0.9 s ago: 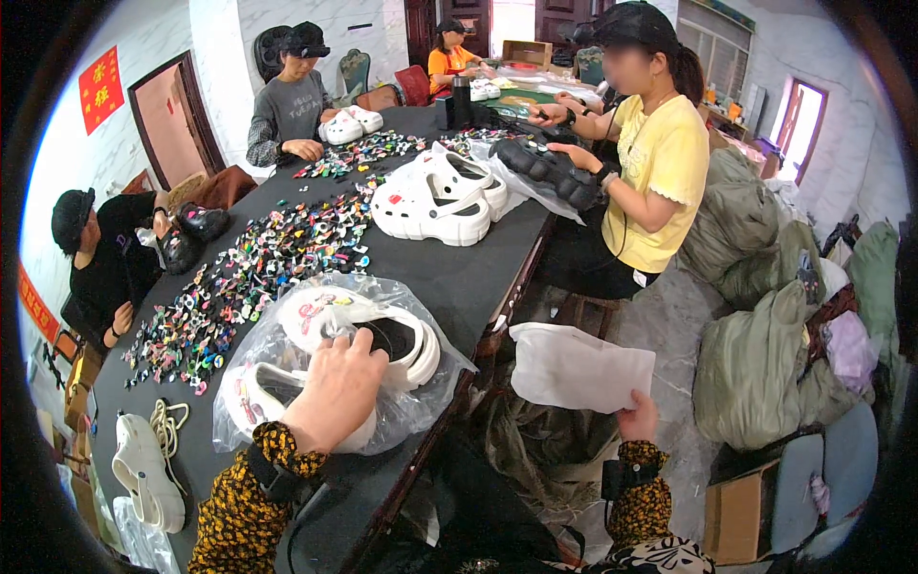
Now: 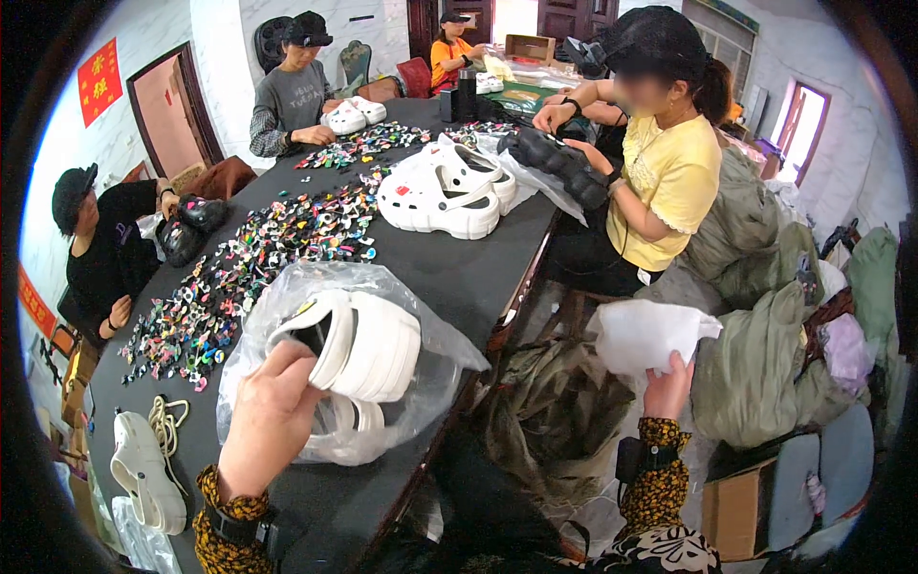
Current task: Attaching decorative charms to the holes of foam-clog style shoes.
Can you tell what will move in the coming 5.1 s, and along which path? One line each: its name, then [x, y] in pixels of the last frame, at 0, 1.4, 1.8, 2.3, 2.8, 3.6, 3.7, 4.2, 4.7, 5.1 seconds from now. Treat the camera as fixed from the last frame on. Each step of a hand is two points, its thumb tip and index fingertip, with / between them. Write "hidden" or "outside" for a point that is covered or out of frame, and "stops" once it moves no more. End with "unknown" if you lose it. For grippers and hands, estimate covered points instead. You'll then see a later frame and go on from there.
pair of charm-decorated white clogs in clear bag: [341, 366] [329, 420] [331, 411] [334, 410] [357, 414] stops
white translucent shoe bag: [648, 337] [418, 246] [430, 239] [430, 239] [430, 239] [430, 239] [430, 239] [380, 211] [407, 120] [461, 193]
pair of white clogs with red tag: [445, 191] [445, 191] [445, 191] [454, 166] [434, 159] [482, 157] [484, 149] [551, 112] [593, 169] [602, 131]
left hand: [320, 391]/[319, 374] [322, 502]/[340, 475] [340, 498]/[352, 476] [343, 499]/[347, 479] [317, 518]/[328, 490] [409, 314]/[411, 258] [415, 318]/[418, 266] [307, 233]/[313, 226] [365, 176]/[360, 160] [433, 254]/[427, 238]
right hand: [679, 353]/[681, 342] [504, 260]/[485, 262] [478, 207]/[473, 188] [469, 209]/[467, 202] [471, 174]/[470, 162] [472, 209]/[471, 209] [473, 203]/[471, 205] [515, 207]/[530, 182] [633, 268]/[659, 242] [662, 248]/[690, 224]

